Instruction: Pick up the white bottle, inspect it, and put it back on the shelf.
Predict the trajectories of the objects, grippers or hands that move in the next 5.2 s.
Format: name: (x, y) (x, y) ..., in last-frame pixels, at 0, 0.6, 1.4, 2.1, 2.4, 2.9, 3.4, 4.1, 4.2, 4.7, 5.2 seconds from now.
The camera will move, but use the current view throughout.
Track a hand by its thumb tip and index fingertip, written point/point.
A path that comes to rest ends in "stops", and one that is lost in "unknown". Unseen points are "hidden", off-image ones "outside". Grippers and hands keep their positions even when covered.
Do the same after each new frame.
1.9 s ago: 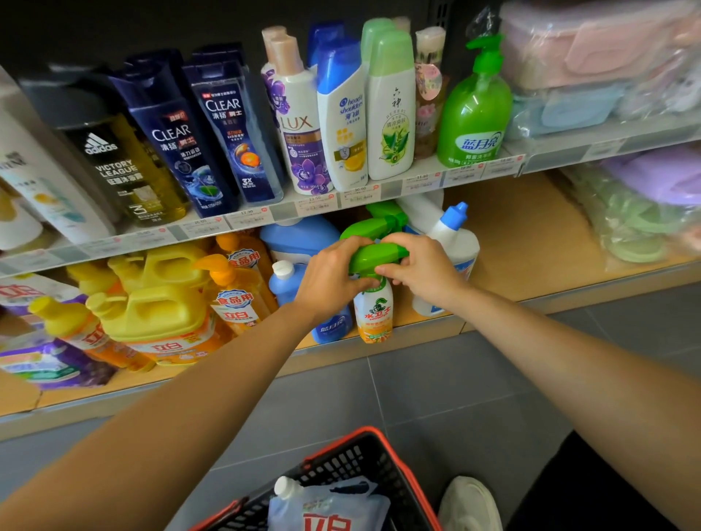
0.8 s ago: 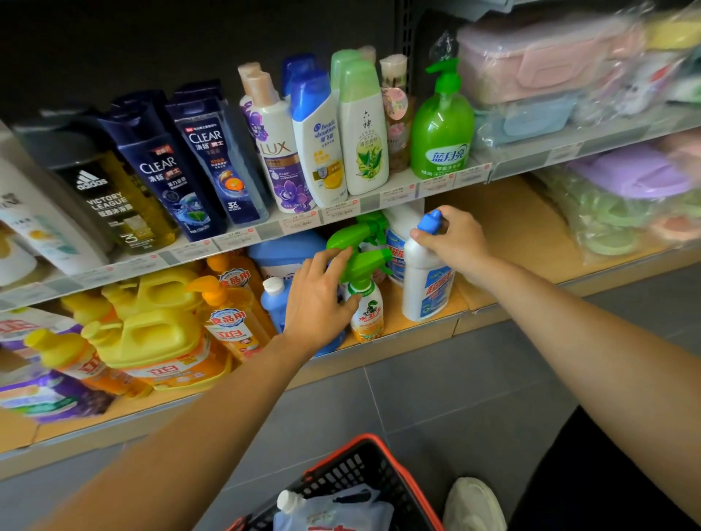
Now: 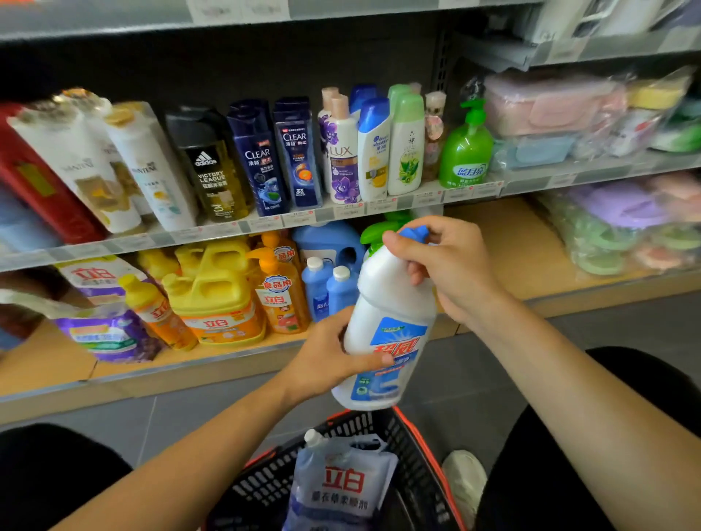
white cleaner bottle with blue cap: (389, 323) (306, 380) (328, 369) (338, 366) (320, 350) (324, 354) (314, 342) (303, 309) (297, 318) (275, 359) (283, 379)
left hand: (388, 356)/(379, 318) (314, 407)/(301, 375) (333, 400)/(331, 368) (340, 401)/(338, 371) (331, 387)/(314, 342) (328, 384)/(321, 343) (316, 361)/(312, 331) (312, 372)/(290, 303) (301, 374)/(279, 305) (229, 338)/(266, 342) (236, 346)/(252, 357)
right hand: (386, 235)/(399, 247) (326, 310)/(332, 318) (336, 281)/(353, 301) (340, 278)/(350, 287) (314, 324)/(329, 315) (327, 311)/(334, 299) (340, 321)/(338, 295) (325, 347)/(322, 321) (324, 339)/(320, 310) (302, 385)/(291, 318) (297, 382)/(296, 322)

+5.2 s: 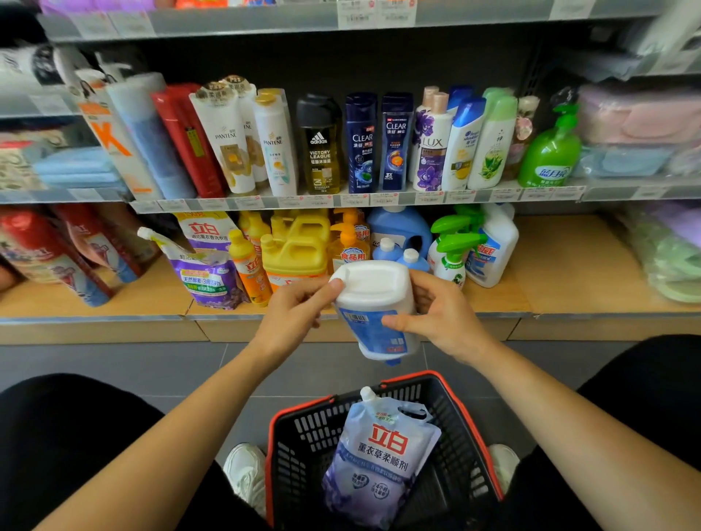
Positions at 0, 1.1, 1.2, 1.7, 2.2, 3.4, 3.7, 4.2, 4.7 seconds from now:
white cleaner bottle with blue cap: (377, 311) (386, 327) (382, 326) (393, 315) (423, 288) (425, 339) (427, 341) (423, 352) (423, 352)
white cleaner bottle with blue cap: (492, 245) (492, 245) (492, 245) (492, 245) (492, 245) (497, 239) (499, 240) (535, 262) (458, 287)
left hand: (342, 280)/(348, 295) (378, 305)/(381, 287) (375, 299)/(373, 286) (338, 305)/(345, 289) (390, 345)/(389, 329) (444, 316)/(434, 307) (443, 322)/(440, 311) (474, 274)/(471, 256) (449, 292)/(451, 268)
right hand: (384, 319)/(386, 274) (371, 333)/(375, 289) (369, 340)/(370, 291) (397, 312)/(401, 278) (452, 263)/(468, 238) (485, 242)/(513, 228) (486, 245)/(511, 238) (520, 262)/(537, 260) (469, 293)/(462, 265)

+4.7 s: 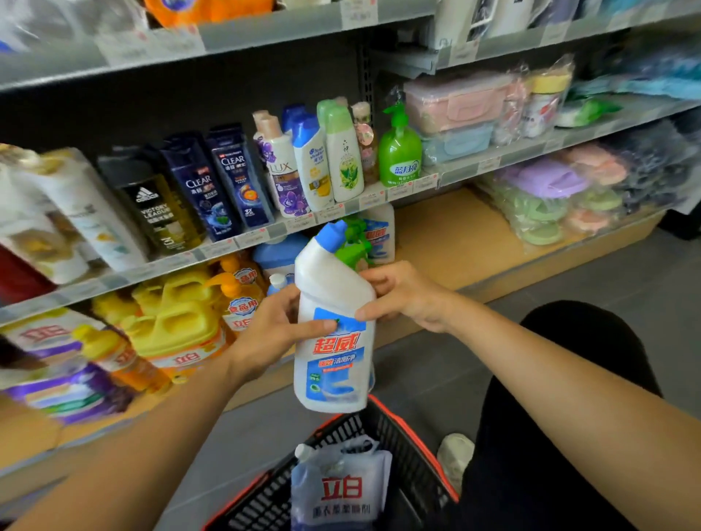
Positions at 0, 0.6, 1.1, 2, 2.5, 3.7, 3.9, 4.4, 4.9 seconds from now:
white cleaner bottle with blue cap: (334, 325) (288, 361) (284, 381) (291, 368) (271, 339) (285, 373) (277, 362) (289, 352) (285, 336)
left hand: (335, 327)/(333, 296) (306, 379)/(291, 334) (297, 389)/(295, 353) (305, 380)/(292, 343) (261, 342)/(259, 321) (300, 390)/(289, 349) (289, 378)/(273, 338) (291, 378)/(274, 335) (286, 350)/(272, 316)
right hand: (357, 318)/(343, 290) (308, 301)/(317, 313) (296, 322)/(294, 313) (305, 320)/(300, 305) (326, 396)/(315, 362) (297, 365)/(288, 318) (311, 344)/(298, 314) (325, 314)/(320, 304) (326, 350)/(308, 326)

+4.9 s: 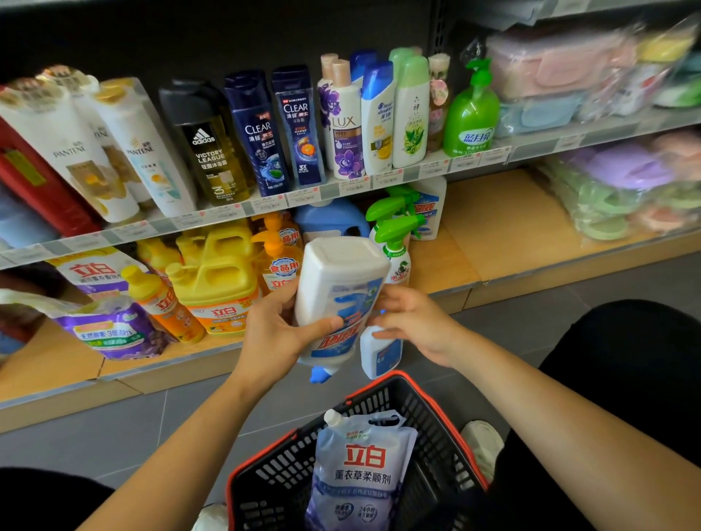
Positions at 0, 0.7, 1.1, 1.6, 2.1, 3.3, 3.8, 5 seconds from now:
white cleaner bottle with blue cap: (381, 348) (381, 348) (381, 348) (390, 328) (393, 318) (393, 334) (387, 349) (387, 349)
white cleaner bottle with blue cap: (336, 302) (380, 266) (462, 281) (448, 332) (436, 344) stops
white cleaner bottle with blue cap: (427, 208) (427, 208) (427, 208) (427, 208) (427, 208) (451, 229) (475, 236) (379, 323)
left hand: (339, 317)/(325, 280) (353, 279)/(359, 281) (387, 304)/(386, 297) (408, 321)/(400, 304) (401, 309)/(395, 300) (407, 317)/(400, 305) (427, 288)/(414, 259) (374, 352)/(373, 295)
right hand: (373, 322)/(357, 295) (433, 304)/(437, 270) (500, 284)/(498, 257) (454, 327)/(455, 309) (430, 266)/(432, 261) (447, 248)/(459, 229) (476, 248)/(480, 232) (426, 275)/(417, 251)

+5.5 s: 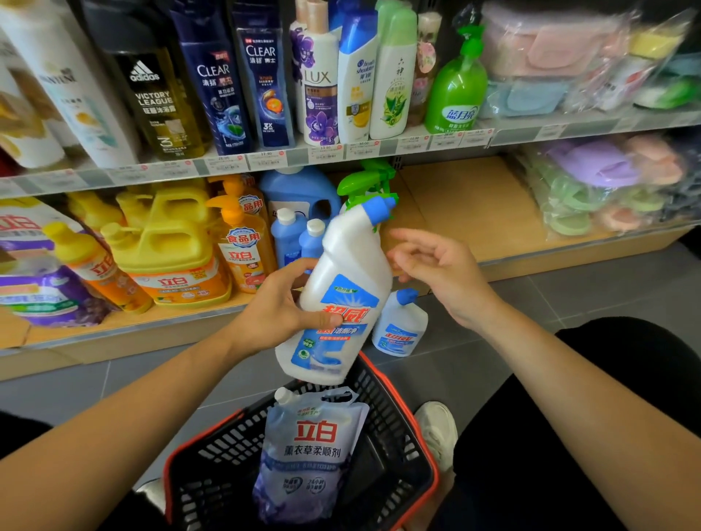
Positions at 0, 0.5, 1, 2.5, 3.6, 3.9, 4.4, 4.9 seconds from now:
white cleaner bottle with blue cap: (348, 332) (348, 332) (348, 332) (348, 332) (349, 315) (347, 301) (351, 280) (334, 298)
white cleaner bottle with blue cap: (400, 324) (400, 324) (400, 324) (400, 324) (400, 324) (400, 324) (399, 320) (431, 241)
white cleaner bottle with blue cap: (340, 298) (308, 279) (292, 278) (387, 260) (417, 208) (420, 208) (407, 175) (407, 175)
left hand: (338, 318)/(332, 274) (305, 272)/(307, 265) (276, 277)/(281, 267) (384, 301)/(375, 249) (356, 302)/(346, 290) (348, 288)/(339, 268) (353, 261)/(344, 232) (336, 278)/(327, 252)
right hand: (395, 256)/(389, 231) (372, 291)/(366, 261) (335, 309)/(345, 237) (375, 244)/(395, 219) (402, 195)/(420, 188) (417, 228)/(433, 210) (399, 301)/(406, 292) (432, 196)/(446, 199)

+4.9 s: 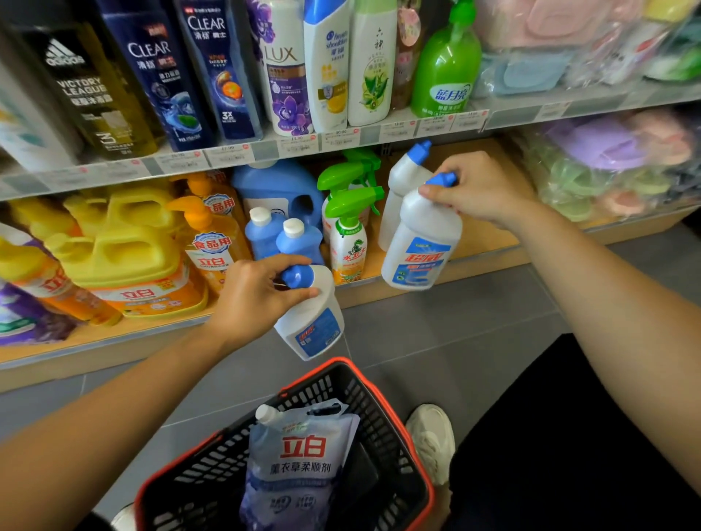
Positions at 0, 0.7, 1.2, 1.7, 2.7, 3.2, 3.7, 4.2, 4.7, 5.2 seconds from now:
white cleaner bottle with blue cap: (310, 314) (316, 305) (341, 292) (423, 258) (445, 230) (430, 223) (425, 217) stops
white cleaner bottle with blue cap: (422, 238) (410, 209) (413, 182) stops
left hand: (314, 289)/(304, 259) (318, 278)/(308, 249) (335, 265)/(333, 229) (366, 229)/(364, 185) (442, 274)/(418, 233) (420, 246)/(416, 219) (417, 236)/(412, 220) (419, 239)/(410, 218) (409, 241)/(402, 223) (404, 264)/(393, 243)
right hand: (421, 190)/(437, 193) (407, 178)/(421, 164) (343, 298)/(326, 238) (416, 240)/(438, 216) (447, 205)/(453, 200) (436, 213)/(437, 184) (426, 202)/(445, 182) (426, 214)/(442, 185) (422, 219)/(440, 194) (422, 235)/(449, 194)

